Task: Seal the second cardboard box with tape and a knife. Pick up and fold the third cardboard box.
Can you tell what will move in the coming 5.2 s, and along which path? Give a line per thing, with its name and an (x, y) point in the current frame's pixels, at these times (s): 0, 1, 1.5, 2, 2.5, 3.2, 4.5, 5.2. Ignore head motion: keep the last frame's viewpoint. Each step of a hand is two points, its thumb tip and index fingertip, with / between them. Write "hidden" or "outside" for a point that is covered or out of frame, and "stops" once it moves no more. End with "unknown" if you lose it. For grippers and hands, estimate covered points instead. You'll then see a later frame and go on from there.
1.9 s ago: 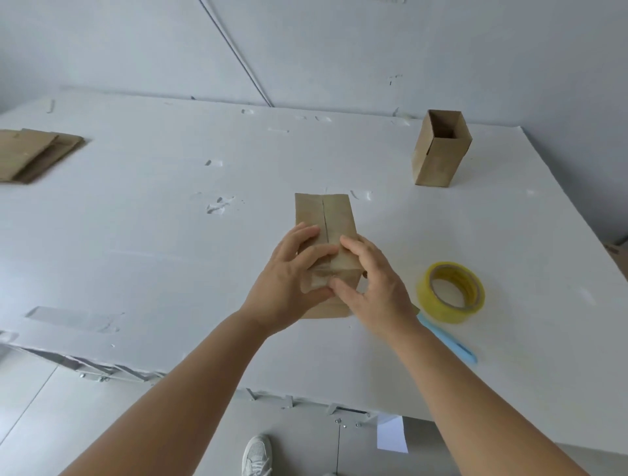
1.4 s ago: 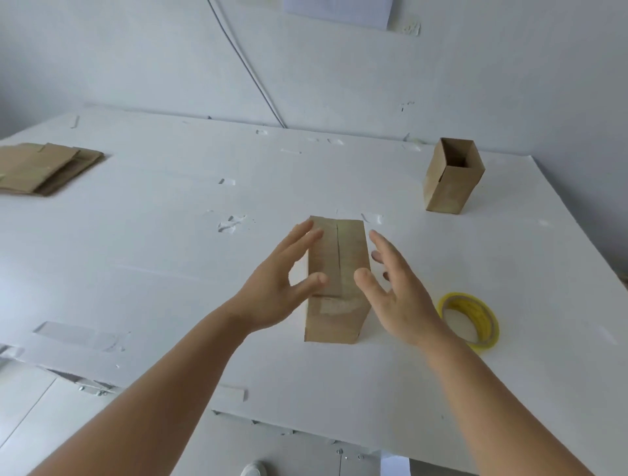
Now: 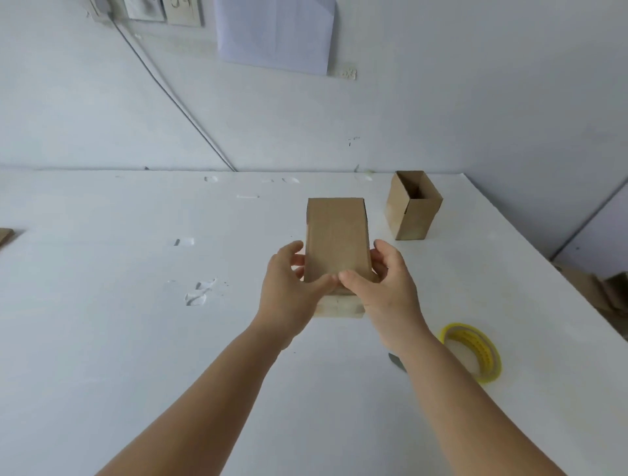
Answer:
small brown cardboard box: (338, 253) (376, 214) (376, 207) stops
left hand: (342, 274)/(312, 241) (355, 231)/(358, 211) (362, 224)/(368, 219) (359, 244)/(355, 228) (275, 304)/(265, 275) outside outside outside
right hand: (341, 269)/(366, 241) (393, 240)/(397, 221) (388, 239)/(397, 222) (382, 249)/(390, 232) (296, 301)/(303, 273) outside outside outside

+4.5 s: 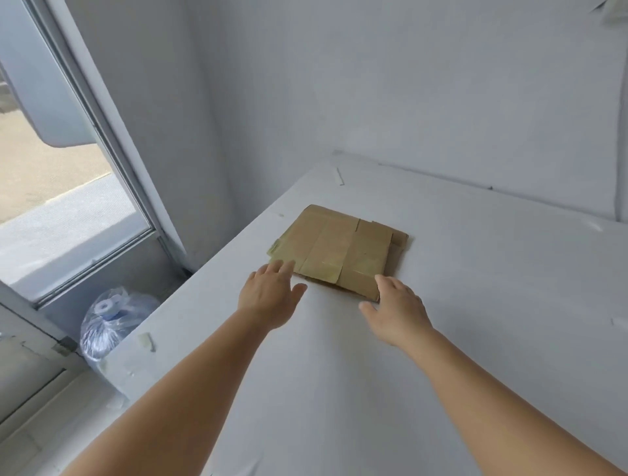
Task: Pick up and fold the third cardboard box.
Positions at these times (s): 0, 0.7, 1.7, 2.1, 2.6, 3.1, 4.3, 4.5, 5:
wider brown cardboard box: (332, 249) (333, 249) outside hidden hidden hidden hidden hidden hidden
left hand: (302, 280)/(291, 255) (301, 270)/(296, 249) outside outside unknown
right hand: (362, 298)/(377, 276) (363, 285)/(388, 266) outside unknown

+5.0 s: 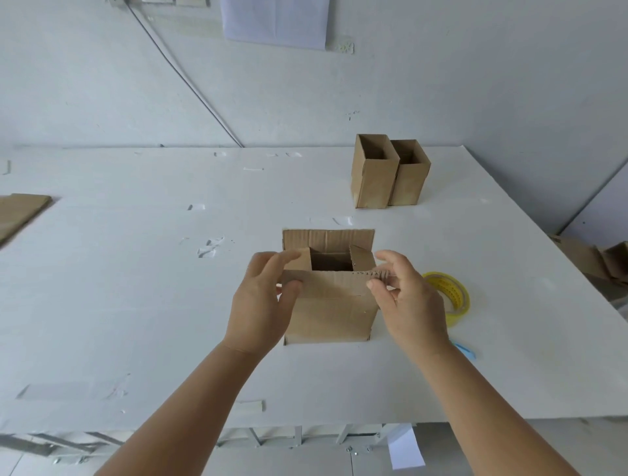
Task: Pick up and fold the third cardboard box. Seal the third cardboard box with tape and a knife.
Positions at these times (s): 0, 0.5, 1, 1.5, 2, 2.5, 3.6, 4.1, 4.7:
wider brown cardboard box: (329, 288) (326, 287) (332, 294) (340, 293) (342, 293) (344, 294) (326, 304) stops
yellow tape roll: (446, 297) (446, 297) (446, 297) (446, 297) (439, 298) (417, 233) (347, 229) (343, 228) (337, 227)
left hand: (292, 279)/(300, 254) (286, 274)/(302, 226) (335, 290)/(332, 251) (352, 289)/(349, 252) (352, 285)/(349, 249) (348, 281)/(349, 256) (317, 250)/(319, 255) (315, 238)/(307, 255) (303, 243)/(293, 247)
right hand: (371, 277)/(373, 256) (360, 271)/(351, 225) (358, 274)/(351, 271) (368, 278)/(360, 259) (440, 318)/(422, 300) (419, 247)/(417, 225) (335, 250)/(340, 237) (320, 250)/(335, 234) (349, 239)/(364, 216)

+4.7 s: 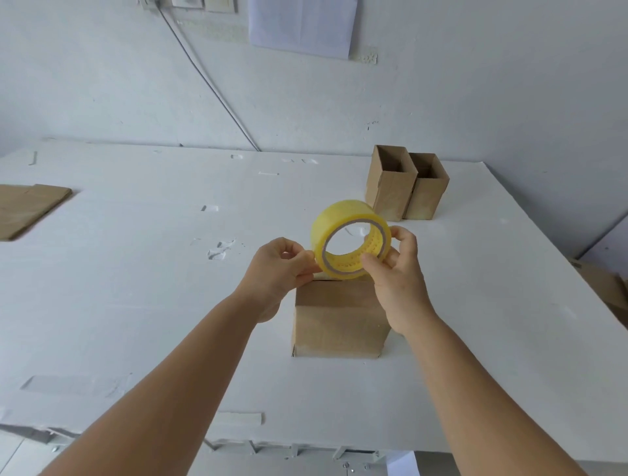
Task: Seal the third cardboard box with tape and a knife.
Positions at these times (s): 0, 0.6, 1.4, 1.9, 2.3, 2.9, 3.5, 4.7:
yellow tape roll: (350, 239) (342, 255) (332, 258) (329, 259) (327, 258) (331, 255) (421, 272) (431, 299)
left hand: (315, 254)/(304, 258) (296, 258)/(296, 261) (272, 284)/(274, 289) (290, 289)/(289, 294) (304, 274)/(305, 260) (342, 314)/(326, 250) (338, 317)/(324, 258) (393, 327)/(382, 255)
right hand: (362, 253)/(379, 231) (352, 269)/(363, 236) (350, 259)/(356, 232) (344, 262)/(356, 227) (346, 258)/(356, 228) (345, 268)/(351, 244) (425, 243)/(412, 232) (411, 281)/(410, 266)

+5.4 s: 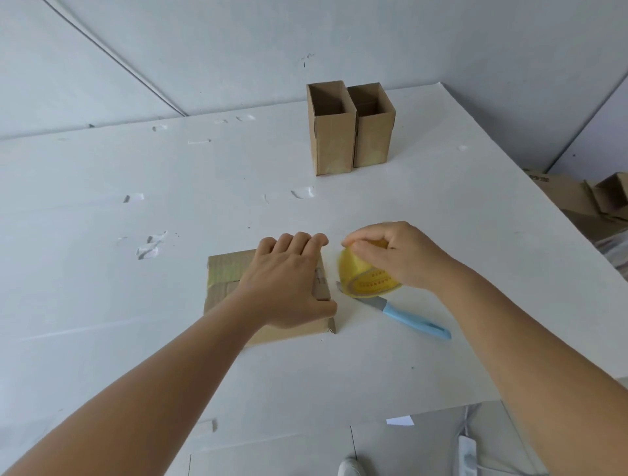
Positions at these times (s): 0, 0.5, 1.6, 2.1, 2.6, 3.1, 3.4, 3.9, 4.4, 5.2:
wider brown cardboard box: (267, 296) (292, 321) (292, 321) (292, 321) (292, 321) (292, 321) (292, 321) (296, 323) (284, 311) (264, 298)
yellow tape roll: (369, 269) (373, 274) (385, 252) (386, 253) (395, 248) (398, 240) (395, 240) (393, 239) (355, 179) (244, 198)
blue-handled knife: (392, 310) (392, 310) (379, 304) (413, 334) (368, 291) (366, 296) (386, 325) stops
left hand: (338, 298)/(329, 237) (339, 254)/(336, 243) (363, 256)/(364, 252) (366, 256)/(368, 252) (372, 257)/(374, 246) (373, 250)/(374, 242) (374, 248)/(374, 241) (375, 248)/(371, 242) (338, 193)/(341, 192) (229, 221)/(232, 215)
right hand: (353, 243)/(340, 246) (366, 238)/(351, 243) (387, 315)/(380, 293) (414, 336)/(420, 344) (398, 310)/(371, 271) (390, 326)/(369, 283) (352, 273)/(348, 301) (340, 261)/(335, 272) (327, 263)/(328, 279) (305, 278)/(302, 289)

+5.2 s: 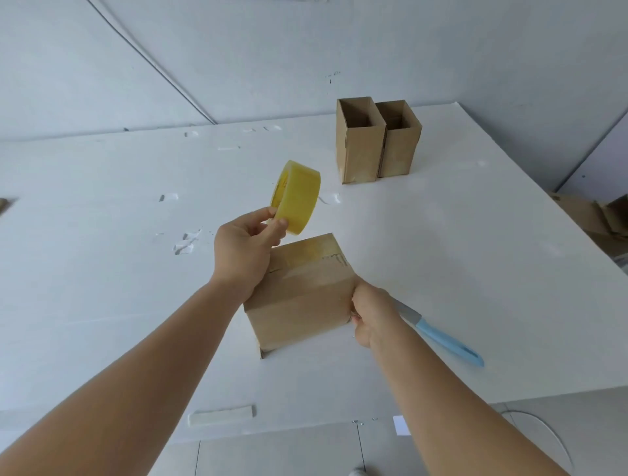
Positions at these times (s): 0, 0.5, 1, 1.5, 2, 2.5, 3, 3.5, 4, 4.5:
wider brown cardboard box: (301, 292) (306, 294) (318, 293) (318, 293) (318, 293) (318, 293) (318, 293) (318, 293) (318, 293) (312, 293)
yellow tape roll: (295, 196) (289, 201) (306, 184) (361, 192) (363, 185) (405, 241) (394, 254) (389, 266) (387, 270) (377, 268)
left hand: (280, 217)/(282, 212) (281, 220)/(287, 220) (284, 207)/(299, 201) (317, 208)/(314, 214) (307, 205)/(307, 212) (289, 220)/(286, 225) (288, 221)/(283, 229) (291, 229)/(287, 239) (299, 248)/(291, 254) (329, 239)/(313, 196)
right hand: (341, 275)/(338, 286) (346, 226)/(329, 227) (337, 159)/(329, 166) (379, 160)/(368, 152) (374, 143)/(366, 144) (379, 221)/(389, 211) (380, 224)/(379, 229) (375, 238)/(374, 244) (371, 241)/(369, 244) (366, 239)/(365, 241)

